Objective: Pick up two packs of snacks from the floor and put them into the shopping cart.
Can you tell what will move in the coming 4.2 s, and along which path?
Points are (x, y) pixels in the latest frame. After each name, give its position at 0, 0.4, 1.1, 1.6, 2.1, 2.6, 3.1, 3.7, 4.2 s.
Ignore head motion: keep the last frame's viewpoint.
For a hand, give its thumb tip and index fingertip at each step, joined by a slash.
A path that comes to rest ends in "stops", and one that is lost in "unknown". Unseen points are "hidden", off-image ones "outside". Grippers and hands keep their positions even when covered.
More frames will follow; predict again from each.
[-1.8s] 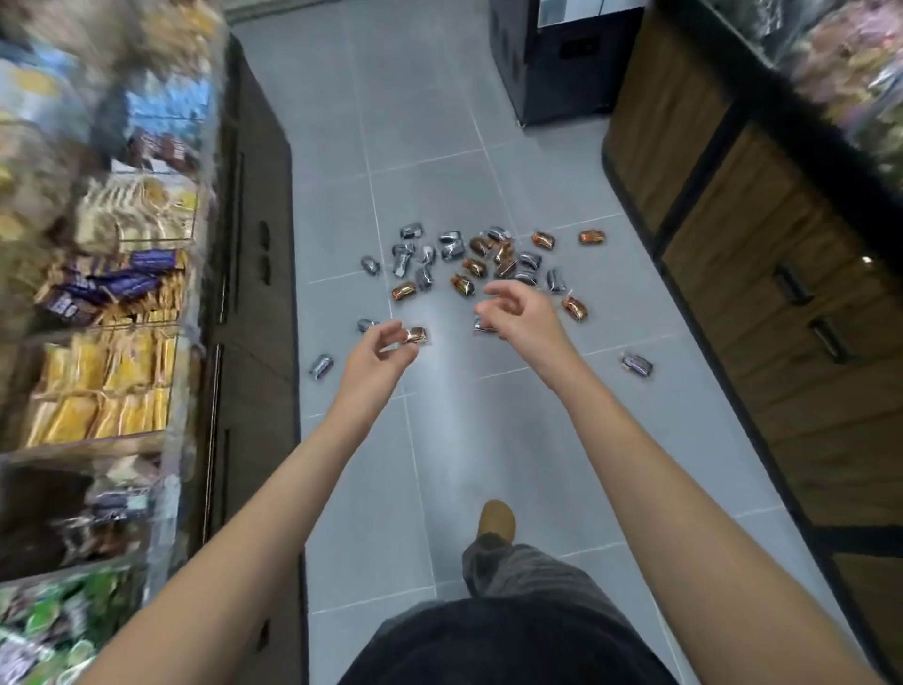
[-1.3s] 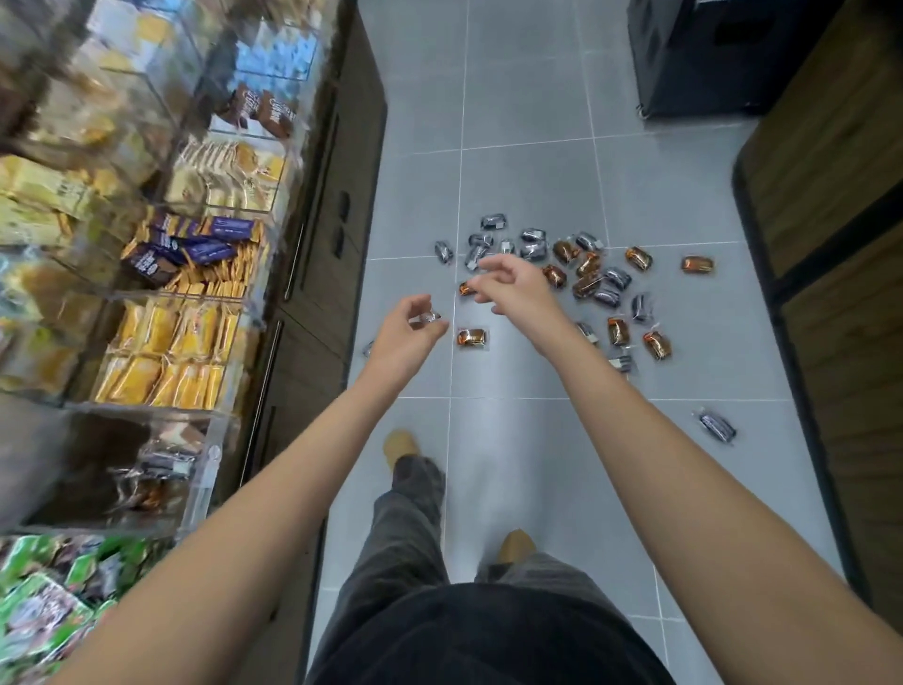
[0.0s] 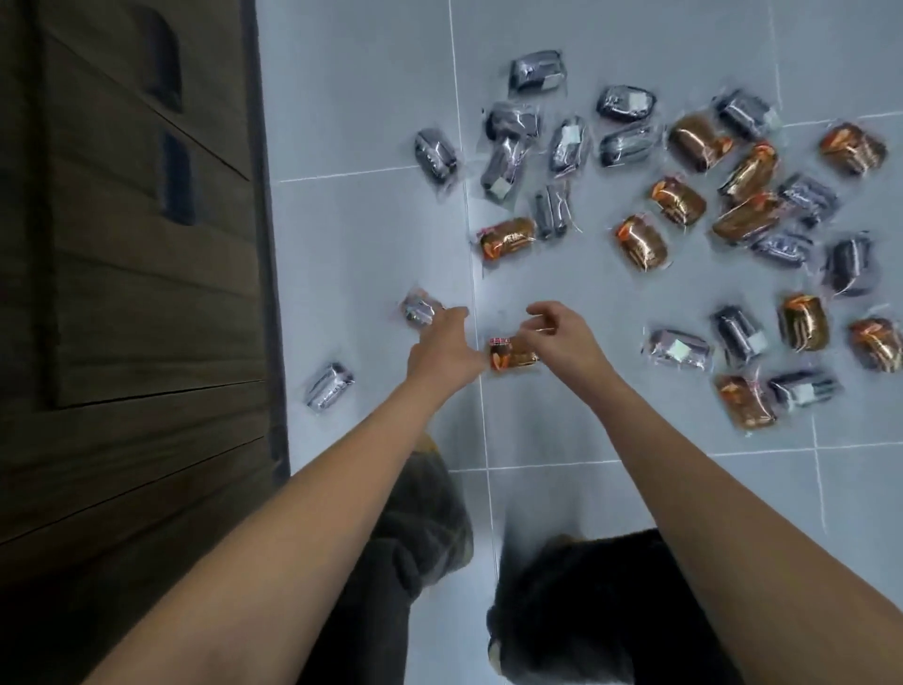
dark purple snack pack: (419, 308) (419, 308) (439, 324) (503, 332) hidden hidden hidden hidden hidden
orange-brown snack pack: (514, 353) (506, 353) (510, 342) (700, 368) hidden hidden hidden hidden hidden
left hand: (482, 350)/(469, 321) (443, 350)/(456, 298) (439, 339)/(449, 304) (544, 368)/(507, 308) unknown
right hand: (521, 333)/(525, 312) (500, 362)/(507, 321) (507, 354)/(516, 324) (658, 400)/(711, 351) unknown

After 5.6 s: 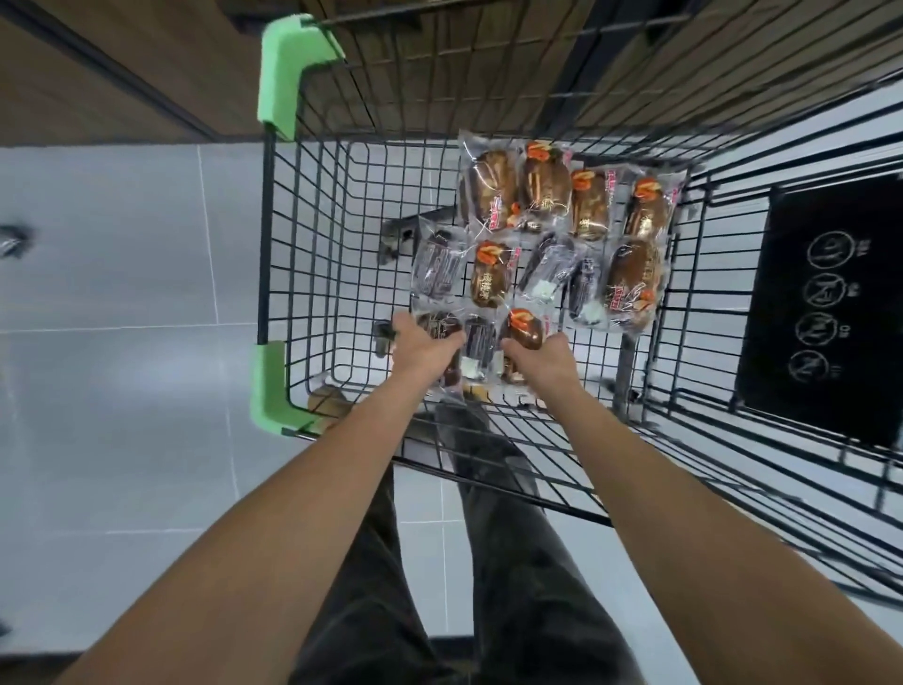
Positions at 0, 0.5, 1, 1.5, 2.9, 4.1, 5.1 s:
dark purple snack pack: (440, 342) (419, 355) stops
left hand: (463, 337)/(422, 320) (443, 326)/(404, 287) (21, 403)/outside outside outside outside outside
right hand: (502, 341)/(535, 343) (480, 326)/(498, 306) (60, 381)/(90, 322) outside outside outside outside

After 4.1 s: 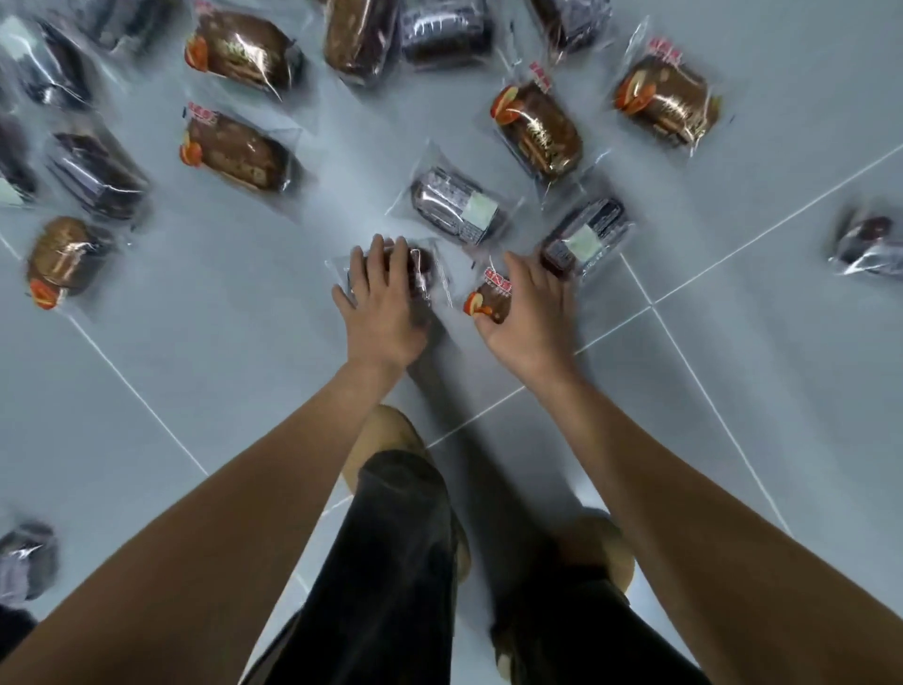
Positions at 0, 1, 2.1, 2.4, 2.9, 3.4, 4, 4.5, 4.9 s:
dark purple snack pack: (402, 271) hidden hidden hidden hidden hidden hidden hidden outside
orange-brown snack pack: (497, 294) hidden hidden hidden hidden hidden hidden hidden outside

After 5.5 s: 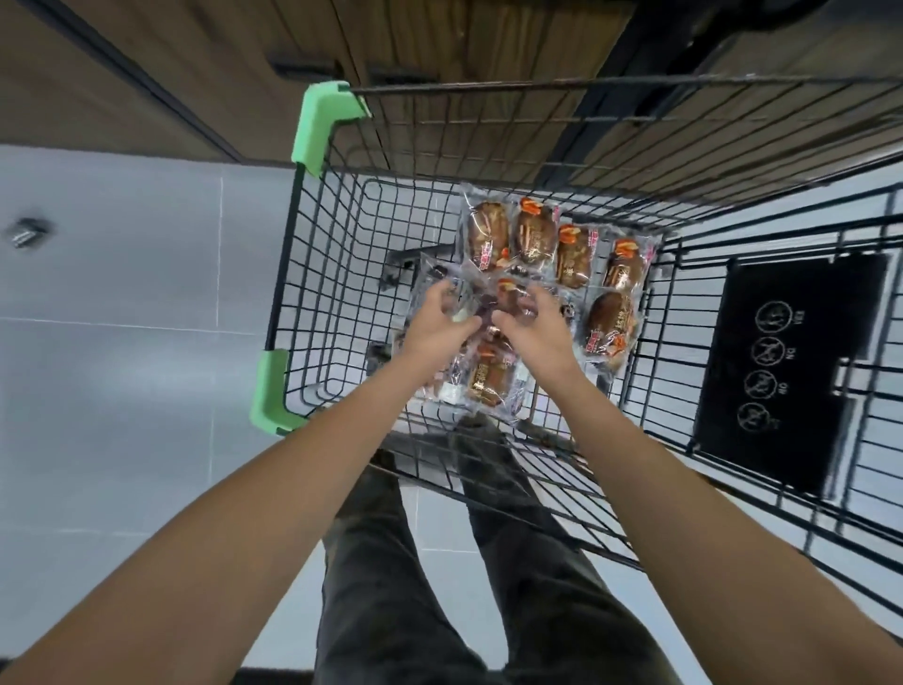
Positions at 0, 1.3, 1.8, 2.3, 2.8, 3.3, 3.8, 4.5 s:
left hand: (484, 320)/(455, 281) outside outside outside outside outside outside outside
right hand: (493, 314)/(512, 289) outside outside outside outside outside outside outside

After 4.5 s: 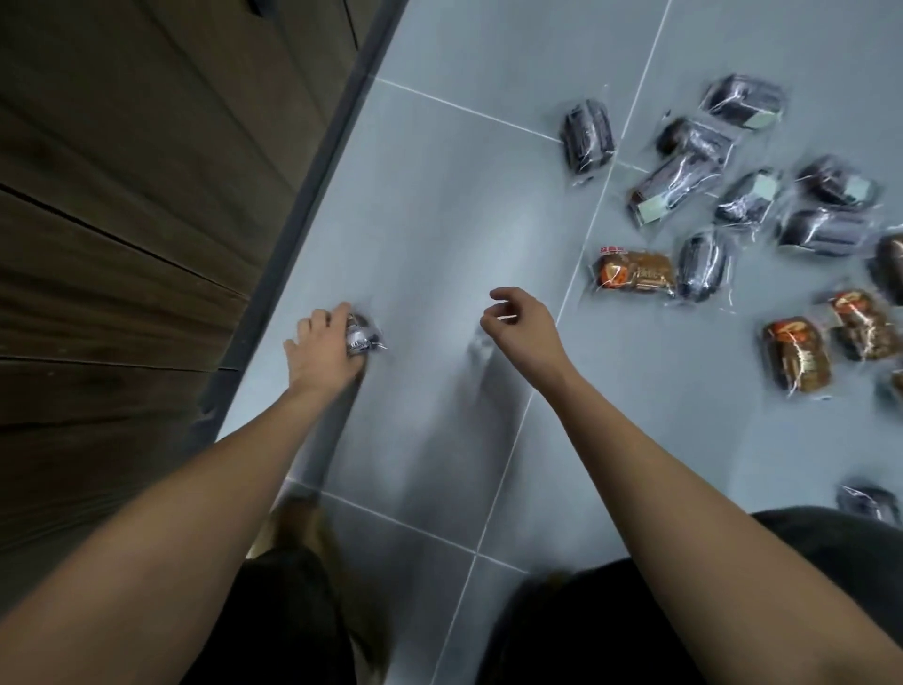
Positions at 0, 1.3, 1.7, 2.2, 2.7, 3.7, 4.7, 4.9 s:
dark purple snack pack: (357, 335) (744, 124) hidden hidden hidden hidden hidden hidden
orange-brown snack pack: (632, 271) outside hidden hidden hidden hidden hidden hidden
left hand: (357, 350)/(344, 307) (902, 124)/(749, 30) unknown
right hand: (486, 317)/(487, 294) outside unknown

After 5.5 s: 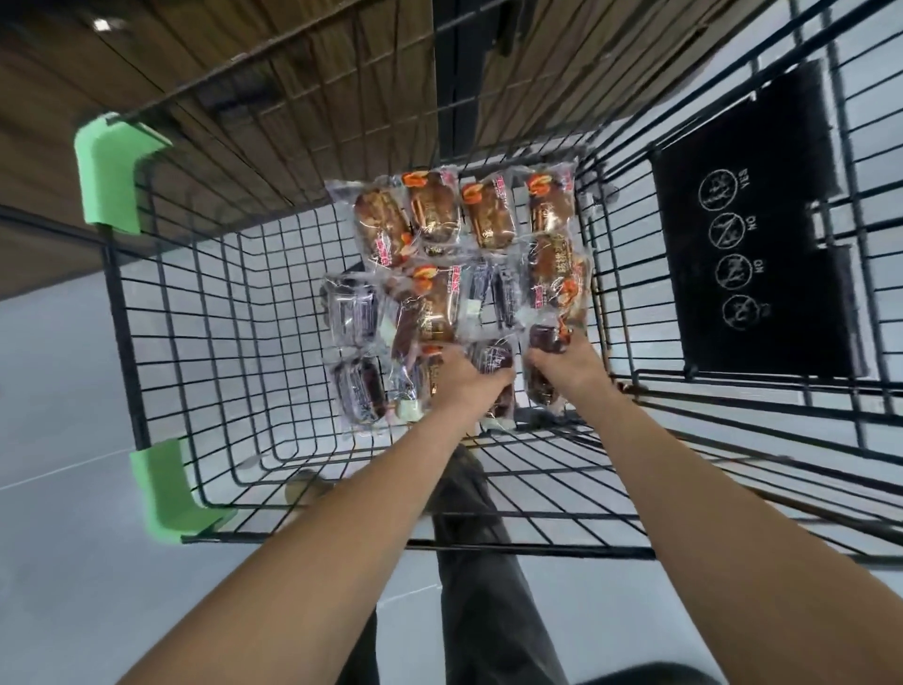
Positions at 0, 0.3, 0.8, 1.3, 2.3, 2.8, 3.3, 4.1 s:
dark purple snack pack: (492, 374) (495, 372) (448, 384) (448, 384) hidden hidden hidden hidden
orange-brown snack pack: (546, 360) (537, 365) (501, 373) (501, 373) hidden hidden hidden hidden
left hand: (511, 374)/(471, 358) (516, 366)/(466, 349) (434, 355)/(407, 317) outside unknown
right hand: (525, 353)/(542, 347) (517, 359)/(537, 346) (450, 355)/(470, 321) outside unknown

